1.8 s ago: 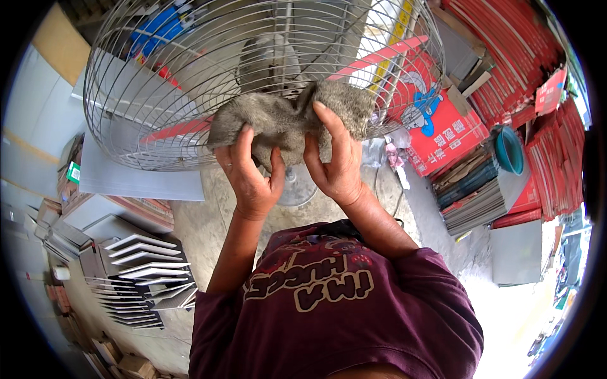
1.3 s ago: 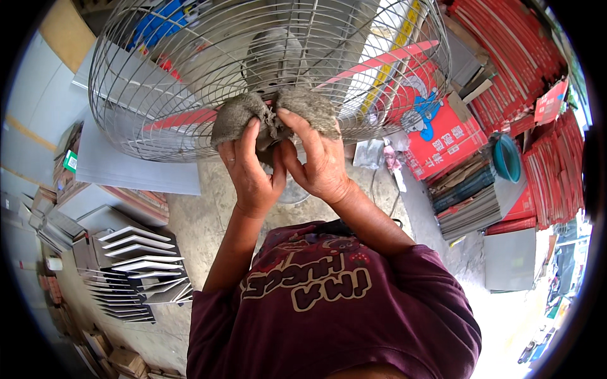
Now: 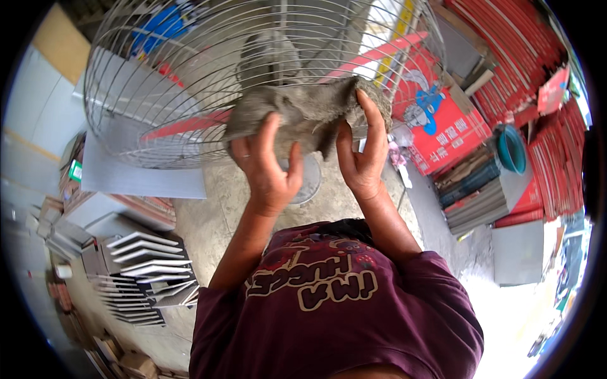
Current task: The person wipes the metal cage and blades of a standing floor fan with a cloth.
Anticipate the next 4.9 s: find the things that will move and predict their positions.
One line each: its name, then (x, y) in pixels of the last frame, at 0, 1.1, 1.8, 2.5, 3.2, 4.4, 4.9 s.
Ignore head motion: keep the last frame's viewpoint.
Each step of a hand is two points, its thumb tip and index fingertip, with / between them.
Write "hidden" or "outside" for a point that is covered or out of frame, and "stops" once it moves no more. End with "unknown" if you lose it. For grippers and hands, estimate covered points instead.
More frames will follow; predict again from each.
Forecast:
gray-brown cleaning cloth: (305, 114) (215, 107) (176, 125) (174, 129) (141, 139) (203, 144) (236, 138)
left hand: (291, 145)/(268, 113) (238, 139)/(195, 119) (199, 144)/(154, 134) (177, 150)/(133, 145) (154, 152)/(119, 151) (219, 158)/(178, 150) (251, 163)/(214, 147)
right hand: (345, 126)/(361, 96) (237, 133)/(211, 101) (205, 147)/(173, 121) (204, 135)/(175, 102) (156, 154)/(121, 138) (243, 157)/(224, 132) (264, 157)/(252, 127)

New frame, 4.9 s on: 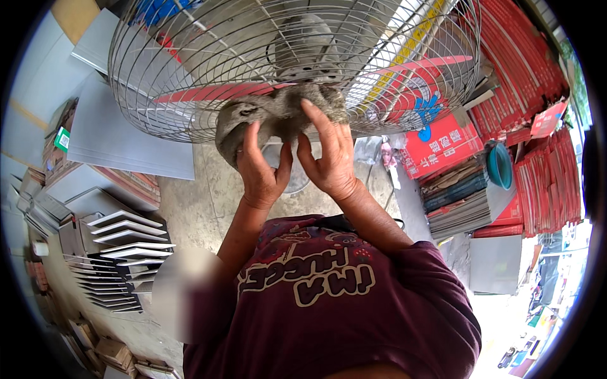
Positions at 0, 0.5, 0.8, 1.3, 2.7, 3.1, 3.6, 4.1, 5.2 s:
gray-brown cleaning cloth: (280, 114) (298, 115) (317, 110) (350, 114) (370, 107) (393, 99) (401, 106) (416, 99) (435, 109)
left hand: (286, 143)/(255, 120) (293, 142)/(268, 116) (308, 143)/(285, 116) (342, 143)/(329, 111) (357, 134)/(347, 98) (381, 127)/(372, 87) (389, 134)/(391, 97) (405, 124)/(408, 84) (416, 140)/(427, 107)
right hand: (305, 138)/(307, 104) (323, 138)/(328, 102) (341, 134)/(352, 102) (376, 135)/(391, 108) (395, 125)/(417, 98) (400, 122)/(423, 92) (421, 124)/(441, 104) (424, 113)/(449, 89) (441, 116)/(469, 102)

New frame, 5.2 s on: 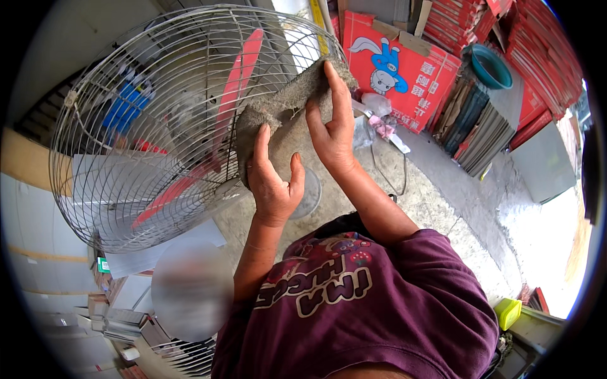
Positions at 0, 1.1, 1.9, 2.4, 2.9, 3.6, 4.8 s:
gray-brown cleaning cloth: (287, 112) (293, 116) (199, 191) (179, 213) (177, 219) (165, 222) (163, 236)
left hand: (295, 154)/(261, 128) (305, 155)/(285, 125) (207, 200)/(169, 201) (184, 220)/(157, 221) (180, 228)/(155, 230) (171, 225)/(141, 232) (161, 231)/(134, 239)
right hand: (314, 104)/(328, 63) (315, 104)/(336, 72) (241, 178)/(221, 159) (211, 206)/(189, 190) (210, 210)/(187, 195) (209, 218)/(183, 205) (206, 235)/(179, 224)

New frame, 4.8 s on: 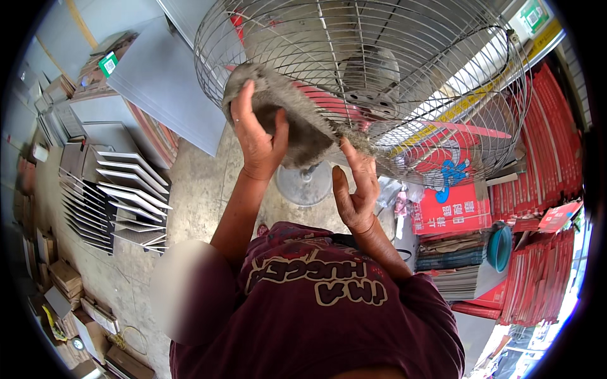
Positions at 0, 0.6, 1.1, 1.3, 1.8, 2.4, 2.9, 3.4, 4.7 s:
gray-brown cleaning cloth: (292, 121) (279, 116) (229, 74) (219, 82) (214, 48) (208, 89) (238, 103) (228, 107) (276, 117)
left hand: (280, 111)/(250, 83) (272, 107)/(239, 79) (259, 73)/(224, 43) (241, 80)/(204, 60) (230, 21)/outside (235, 87)/(200, 74) (269, 108)/(241, 88) (241, 108)/(209, 97) (274, 128)/(242, 99)
right hand: (338, 171)/(346, 140) (324, 172)/(328, 139) (317, 174)/(314, 139) (320, 174)/(321, 139) (327, 176)/(332, 141) (330, 176)/(334, 143) (332, 178)/(335, 146) (332, 179)/(335, 147) (299, 167)/(308, 139)

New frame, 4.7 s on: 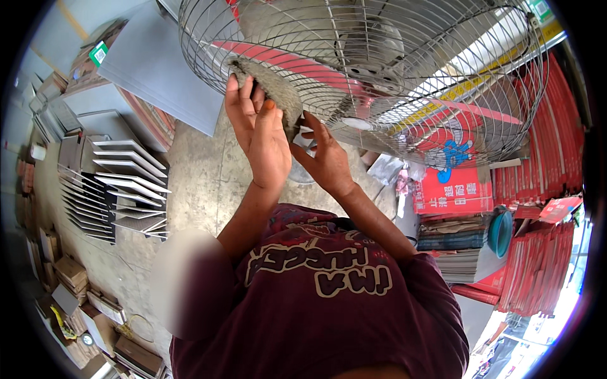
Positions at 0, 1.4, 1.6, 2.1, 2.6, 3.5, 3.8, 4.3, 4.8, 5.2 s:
gray-brown cleaning cloth: (270, 93) (296, 113) (301, 117) (316, 115) (321, 120) (380, 136) (384, 147) (386, 146) (397, 158) (415, 156)
left hand: (268, 105)/(233, 76) (274, 115)/(252, 88) (276, 123)/(255, 94) (288, 123)/(265, 92) (285, 123)/(270, 95) (338, 150)/(339, 121) (351, 164)/(354, 136) (349, 165)/(353, 136) (368, 177)/(378, 150) (374, 183)/(385, 155)
right hand: (297, 146)/(307, 116) (340, 121)/(344, 109) (343, 129)/(347, 117) (366, 124)/(374, 112) (365, 130)/(372, 119) (424, 145)/(429, 137) (426, 153)/(428, 146) (420, 154)/(421, 147) (434, 157)/(434, 151) (448, 160)/(452, 155)

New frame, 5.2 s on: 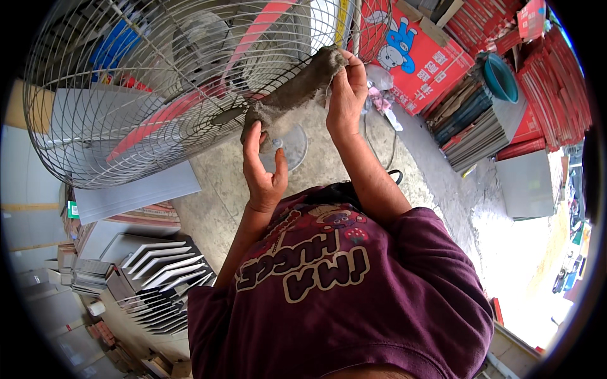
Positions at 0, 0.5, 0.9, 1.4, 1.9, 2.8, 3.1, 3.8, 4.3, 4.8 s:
gray-brown cleaning cloth: (292, 95) (307, 92) (306, 102) (344, 70) (337, 83) (304, 94) (297, 100) (240, 128) (194, 143) (193, 151)
left hand: (279, 150)/(256, 124) (290, 150)/(269, 122) (294, 147)/(274, 118) (324, 126)/(311, 92) (328, 138)/(318, 107) (300, 143)/(284, 113) (290, 144)/(273, 116) (231, 158)/(204, 142) (183, 165)/(153, 160) (186, 166)/(155, 163)
right hand: (337, 64)/(339, 54) (350, 65)/(353, 56) (351, 69)/(351, 66) (388, 34)/(393, 26) (370, 59)/(374, 55) (325, 70)/(332, 59) (323, 77)/(329, 67) (276, 104)/(277, 93) (240, 124)/(233, 110) (228, 135)/(221, 123)

